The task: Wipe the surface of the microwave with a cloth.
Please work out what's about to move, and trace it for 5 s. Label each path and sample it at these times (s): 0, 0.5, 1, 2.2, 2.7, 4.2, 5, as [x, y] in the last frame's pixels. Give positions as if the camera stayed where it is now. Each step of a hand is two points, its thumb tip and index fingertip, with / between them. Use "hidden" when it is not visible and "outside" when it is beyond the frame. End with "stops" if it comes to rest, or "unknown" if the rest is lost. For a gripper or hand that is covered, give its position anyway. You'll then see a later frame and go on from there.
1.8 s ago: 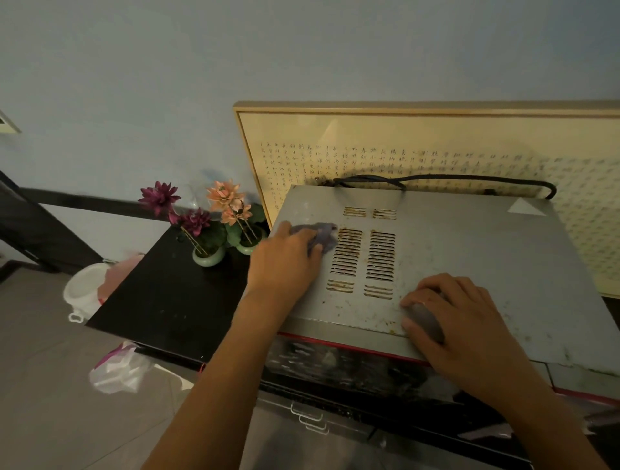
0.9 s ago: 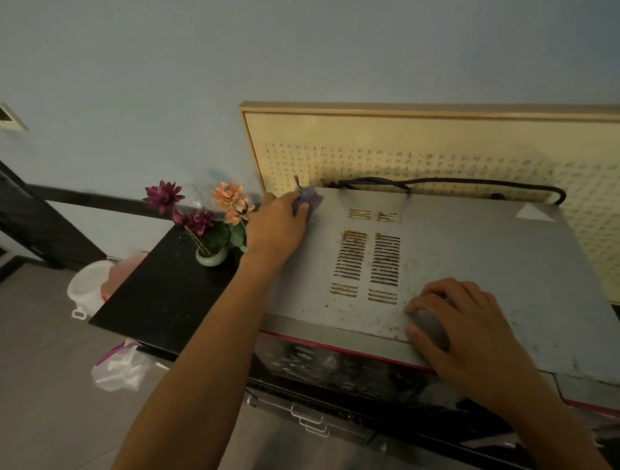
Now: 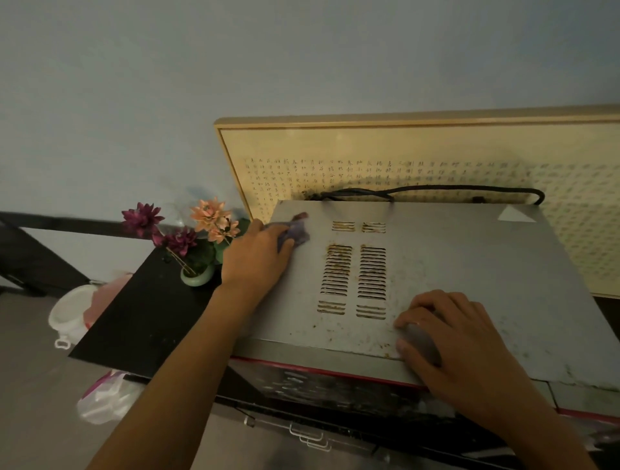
purple-gray cloth: [293, 233] [316, 241] [332, 249] [235, 333] [177, 354] [225, 371] [257, 371]
dark gray sponge: [420, 342] [420, 342] [420, 341] [382, 347] [240, 312] [242, 305] [240, 305]
left hand: [289, 236]/[286, 221] [312, 247]/[314, 232] [329, 255]/[331, 240] [241, 346]/[232, 326] [174, 357]/[183, 344] [230, 371]/[229, 369] [255, 385]/[264, 368]
right hand: [403, 343]/[400, 331] [403, 343]/[400, 331] [403, 344]/[402, 330] [368, 350]/[368, 335] [224, 314]/[238, 297] [228, 305]/[246, 289] [227, 306]/[241, 289]

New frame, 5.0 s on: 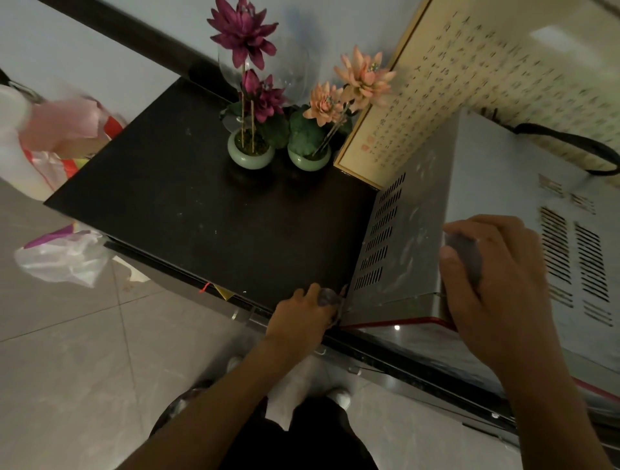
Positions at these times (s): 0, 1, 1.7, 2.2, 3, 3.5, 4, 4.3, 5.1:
purple-gray cloth: [330, 299] [350, 304] [374, 295] [412, 280] [405, 239] [421, 252] [421, 228] [386, 250] [429, 198]
left hand: [330, 315]/[338, 298] [350, 307]/[359, 300] [372, 301]/[379, 283] [402, 288]/[410, 269] [396, 244]/[405, 230] [411, 257]/[420, 238] [416, 236]/[424, 223] [387, 255]/[391, 241] [422, 204]/[427, 186]
right hand: [446, 253]/[450, 230] [445, 252]/[449, 229] [444, 248]/[450, 228] [444, 248]/[451, 228] [461, 247]/[455, 228] [463, 246]/[456, 229] [463, 245]/[454, 235] [463, 246]/[455, 236] [448, 250]/[449, 237]

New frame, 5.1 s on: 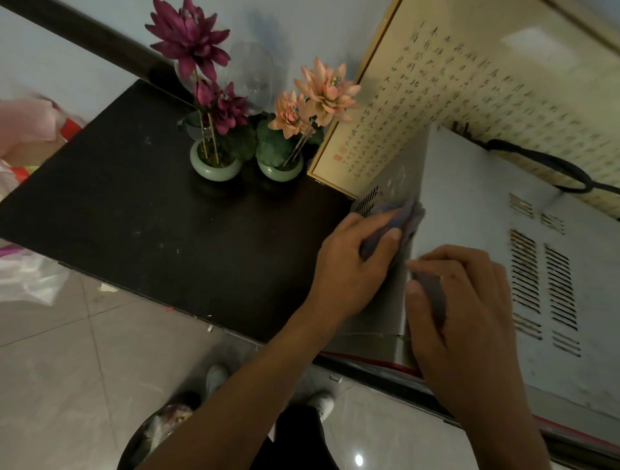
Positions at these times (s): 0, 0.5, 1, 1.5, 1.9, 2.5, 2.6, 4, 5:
purple-gray cloth: [397, 223] [388, 208] [385, 171] [386, 172] [404, 208] [338, 300] [325, 301] [319, 307] [352, 380]
dark gray sponge: [430, 296] [430, 296] [430, 296] [430, 295] [429, 295] [429, 298] [429, 298] [432, 295] [610, 392]
left hand: [390, 230]/[396, 210] [388, 219]/[394, 203] [382, 169]/[388, 159] [384, 172]/[390, 165] [395, 219]/[400, 205] [337, 311]/[345, 299] [325, 311]/[331, 301] [316, 311]/[320, 304] [367, 379]/[358, 373]
right hand: [413, 288]/[415, 270] [412, 288]/[414, 272] [411, 286]/[410, 271] [409, 286]/[409, 271] [409, 286]/[409, 272] [410, 286]/[409, 276] [410, 286]/[409, 276] [413, 300]/[420, 254] [614, 411]/[575, 360]

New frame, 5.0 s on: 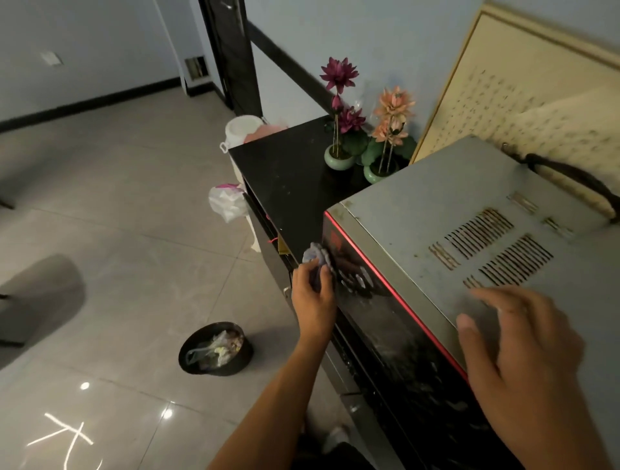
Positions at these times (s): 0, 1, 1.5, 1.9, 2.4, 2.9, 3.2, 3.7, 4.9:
purple-gray cloth: [317, 261] [322, 253] [321, 282] [328, 272] [340, 257] [327, 292] [361, 266] [332, 296] [363, 300]
dark gray sponge: [485, 325] [474, 319] [478, 314] stops
left hand: [325, 266]/[325, 264] [333, 260]/[331, 254] [328, 285]/[328, 284] [340, 285]/[335, 281] [351, 269]/[349, 264] [336, 296]/[338, 297] [372, 278]/[362, 275] [340, 300]/[341, 301] [373, 311]/[366, 306]
right hand: [465, 320]/[473, 296] [449, 317]/[471, 294] [454, 314]/[474, 294] stops

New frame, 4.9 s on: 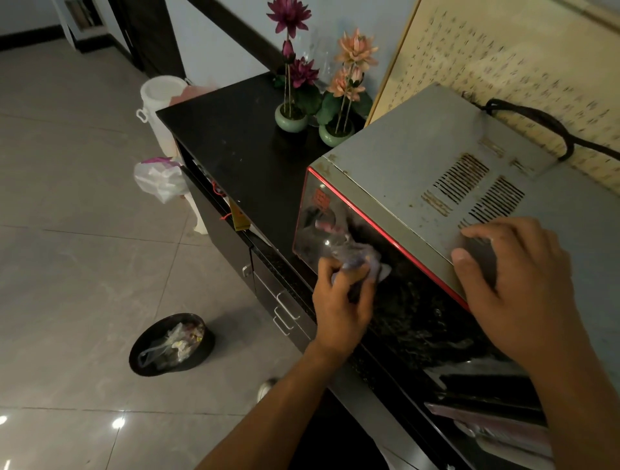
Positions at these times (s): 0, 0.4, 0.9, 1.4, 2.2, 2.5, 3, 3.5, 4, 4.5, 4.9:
purple-gray cloth: [356, 261] [329, 290] [373, 283] [354, 291] [358, 296] [408, 300] [360, 313] [376, 333] [438, 323] [378, 326] [420, 339]
dark gray sponge: [480, 256] [479, 257] [479, 257] [481, 257] [482, 259] [484, 258] [549, 325] [546, 331] [550, 331] [557, 331] [559, 332]
left hand: [368, 270]/[359, 266] [340, 294]/[341, 294] [382, 292]/[378, 285] [361, 298]/[363, 299] [366, 306]/[366, 308] [411, 312]/[411, 302] [365, 319]/[368, 321] [382, 337]/[385, 333] [452, 339]/[446, 330] [380, 327]/[384, 322] [432, 353]/[425, 347]
right hand: [458, 256]/[467, 236] [459, 255]/[466, 236] [460, 257]/[467, 236] [461, 256]/[466, 236] [462, 257]/[469, 237] [470, 256]/[471, 234] [526, 328]/[531, 297] [536, 337]/[534, 302] [542, 340]/[540, 303] [546, 336]/[547, 306] [549, 337]/[547, 305]

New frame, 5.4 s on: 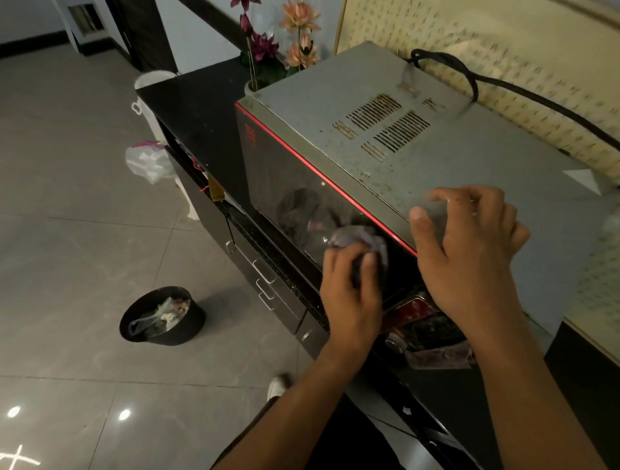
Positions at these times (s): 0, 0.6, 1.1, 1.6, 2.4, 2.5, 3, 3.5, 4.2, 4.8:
purple-gray cloth: [359, 245] [334, 292] [368, 267] [357, 275] [377, 261] [394, 260] [351, 305] [369, 265] [426, 306] [379, 335]
dark gray sponge: [436, 215] [432, 220] [438, 219] [466, 219] [505, 269] [506, 268] [503, 270] [506, 269] [496, 273] [498, 267]
left hand: [367, 254]/[370, 250] [345, 299]/[344, 299] [377, 280]/[375, 275] [362, 281]/[363, 279] [377, 274]/[382, 270] [398, 277]/[400, 268] [358, 319]/[359, 314] [376, 274]/[370, 267] [438, 324]/[433, 317] [380, 340]/[385, 335]
right hand: [417, 213]/[430, 198] [416, 218]/[428, 204] [421, 217]/[433, 204] [440, 212]/[446, 194] [480, 262]/[487, 247] [477, 264]/[486, 249] [477, 263]/[485, 249] [483, 263]/[488, 246] [486, 272]/[489, 253] [494, 265]/[488, 250]

